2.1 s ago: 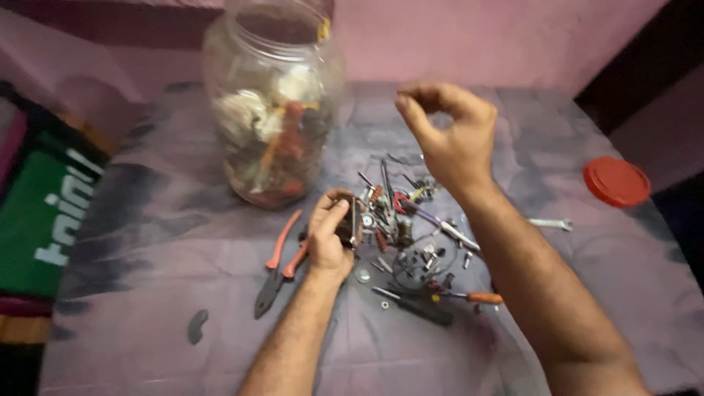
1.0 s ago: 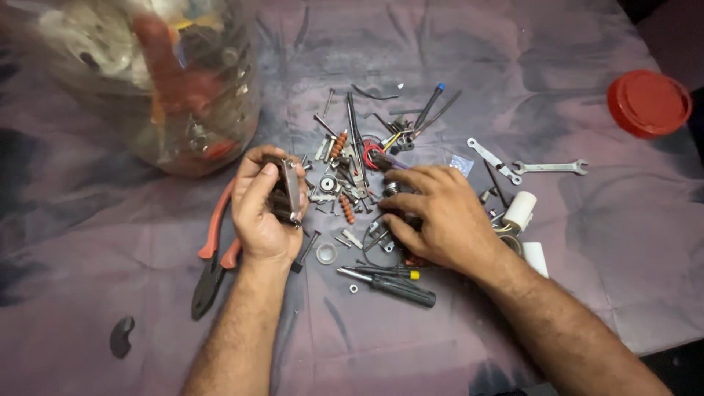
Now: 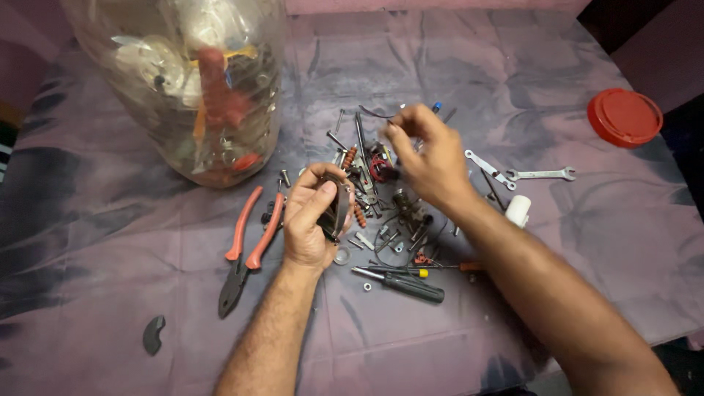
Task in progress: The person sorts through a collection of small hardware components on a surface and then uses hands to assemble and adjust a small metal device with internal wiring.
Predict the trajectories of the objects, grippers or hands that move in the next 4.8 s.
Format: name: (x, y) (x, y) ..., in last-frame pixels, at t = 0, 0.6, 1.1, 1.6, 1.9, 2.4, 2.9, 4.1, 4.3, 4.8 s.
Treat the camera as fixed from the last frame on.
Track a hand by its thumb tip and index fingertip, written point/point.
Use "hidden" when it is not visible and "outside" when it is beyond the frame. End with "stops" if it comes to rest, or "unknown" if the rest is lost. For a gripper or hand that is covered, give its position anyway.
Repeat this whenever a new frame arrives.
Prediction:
metal belt buckle: (334, 209) (357, 216) (364, 220) (364, 221) (365, 222) (364, 216) stops
small dark hex key: (393, 123) (392, 209) (383, 211) (383, 211) (387, 212) (384, 212) (386, 227) (382, 215) (384, 206) (401, 189)
left hand: (329, 184)/(338, 175) (353, 191)/(360, 184) (364, 194)/(366, 185) (366, 197)/(367, 187) (367, 198)/(370, 191) (367, 197)/(365, 188) (375, 200)/(368, 188) (373, 198)/(369, 187) (372, 198)/(371, 188) (379, 205)/(376, 196)
right hand: (391, 137)/(392, 132) (406, 213)/(408, 201) (399, 220)/(400, 206) (399, 221)/(400, 208) (404, 218)/(405, 206) (397, 219)/(394, 209) (400, 213)/(388, 215) (395, 221)/(390, 199) (395, 218)/(391, 199) (403, 203)/(403, 195)

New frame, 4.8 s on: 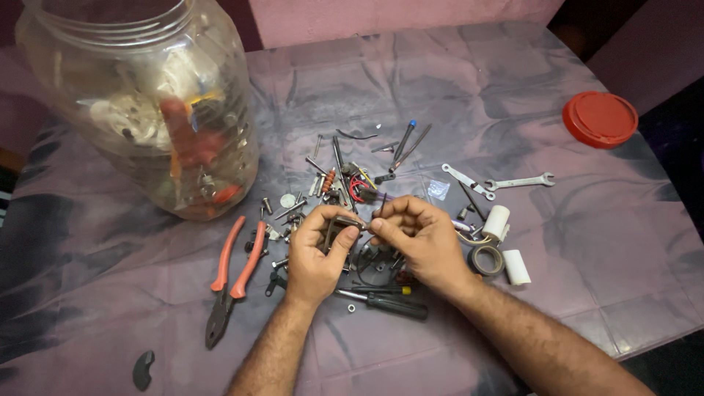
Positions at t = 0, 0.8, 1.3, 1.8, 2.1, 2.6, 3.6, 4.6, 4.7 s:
small dark hex key: (382, 207) (371, 215) (366, 228) (366, 238) (368, 244) (370, 245) (377, 243) (365, 225) (365, 224)
right hand: (378, 224)/(378, 216) (377, 229)/(375, 215) (373, 230)/(375, 220) (372, 226)/(368, 231) (374, 223)/(370, 233) (377, 221)/(372, 235) (380, 221)/(377, 236) (370, 232)/(370, 218) (371, 231)/(371, 218)

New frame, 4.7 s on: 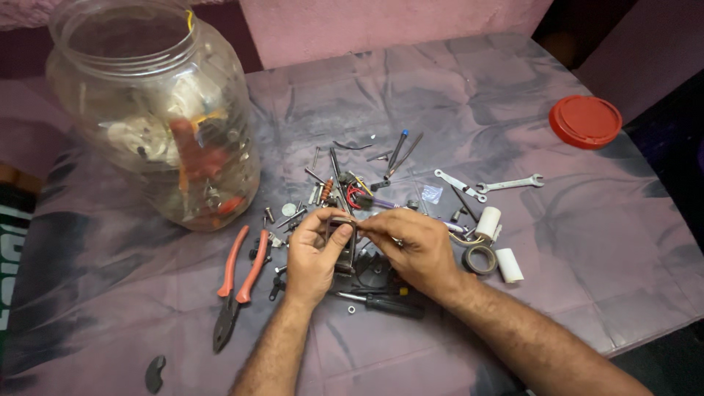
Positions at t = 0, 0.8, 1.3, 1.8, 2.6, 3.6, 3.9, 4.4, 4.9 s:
metal belt buckle: (342, 242) (340, 244) (342, 243) (343, 242) (348, 246) (343, 236) (344, 240) (338, 231) (335, 228)
small dark hex key: (362, 229) (359, 230) (363, 229) (377, 220) (383, 213) (377, 201) (380, 199) (366, 224) (358, 235)
left hand: (347, 227)/(347, 218) (349, 229)/(347, 220) (353, 231)/(350, 223) (356, 231)/(351, 223) (361, 239)/(355, 228) (350, 224)/(349, 213) (336, 223)/(348, 205) (359, 234)/(340, 206) (344, 231)/(326, 205)
right hand: (367, 235)/(367, 223) (363, 242)/(366, 232) (367, 231)/(372, 228) (372, 223)/(377, 230) (375, 219)/(379, 227) (371, 212)/(376, 219) (373, 209)/(376, 219) (371, 225)/(373, 224) (361, 247)/(369, 239)

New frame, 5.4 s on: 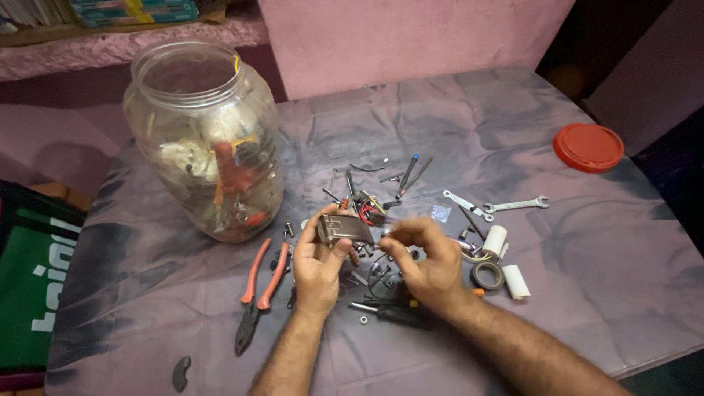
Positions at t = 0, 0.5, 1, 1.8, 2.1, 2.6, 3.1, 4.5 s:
metal belt buckle: (345, 230) (354, 233) (361, 238) (361, 242) (375, 250) (381, 253) (349, 239) (359, 256)
left hand: (349, 240)/(337, 206) (338, 235)/(347, 203) (347, 238)/(363, 211) (354, 242)/(369, 223) (368, 249)/(383, 239) (370, 248)/(385, 241) (357, 238)/(347, 219) (368, 246)/(370, 248)
right hand: (384, 246)/(392, 229) (382, 244)/(382, 219) (376, 261)/(370, 233) (370, 267)/(368, 223) (372, 274)/(378, 219) (378, 283)/(382, 223) (396, 235)/(391, 196) (393, 232)/(391, 229)

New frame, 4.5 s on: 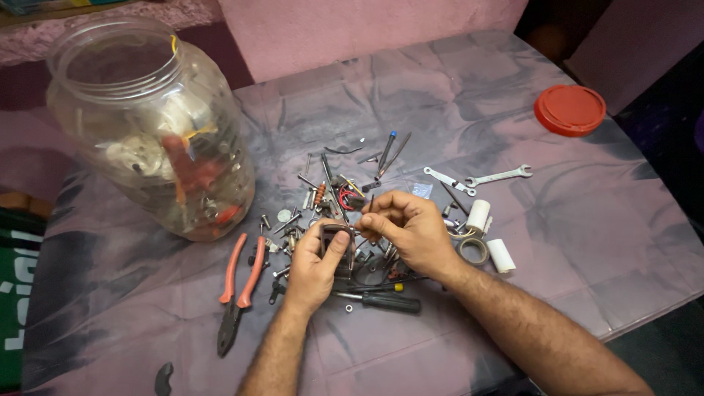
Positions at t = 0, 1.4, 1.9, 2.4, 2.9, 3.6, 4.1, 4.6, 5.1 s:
metal belt buckle: (337, 244) (335, 244) (328, 240) (330, 241) (333, 242) (338, 235) (324, 221) (341, 237) (346, 240)
small dark hex key: (371, 205) (354, 231) (345, 234) (352, 230) (362, 216) hidden hidden hidden hidden
left hand: (345, 234)/(348, 235) (338, 227)/(348, 234) (328, 224)/(333, 225) (327, 224)/(338, 229) (344, 236)/(339, 220) (359, 240)/(337, 204) (333, 223)/(324, 205) (324, 226)/(353, 225) (328, 227)/(353, 229)
right hand: (370, 217)/(368, 213) (369, 241)/(358, 234) (355, 245)/(349, 230) (358, 235)/(358, 219) (367, 218)/(367, 209) (363, 219)/(365, 204) (370, 217)/(368, 201) (350, 262)/(348, 202) (370, 246)/(357, 208)

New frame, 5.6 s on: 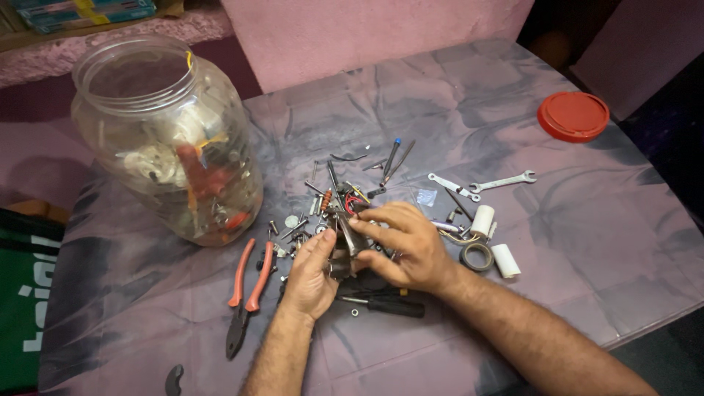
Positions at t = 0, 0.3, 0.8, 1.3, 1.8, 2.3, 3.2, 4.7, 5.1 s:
left hand: (328, 230)/(351, 229) (329, 230)/(352, 228) (328, 232)/(350, 226) (328, 232)/(356, 234) (330, 231)/(360, 237) (331, 229)/(359, 230) (321, 227)/(348, 229) (340, 233)/(341, 210) (332, 232)/(342, 208)
right hand: (361, 257)/(357, 220) (356, 260)/(357, 221) (362, 258)/(359, 228) (349, 266)/(358, 211) (354, 263)/(359, 210) (354, 260)/(363, 207) (380, 226)/(368, 203) (365, 242)/(370, 217) (353, 257)/(353, 208)

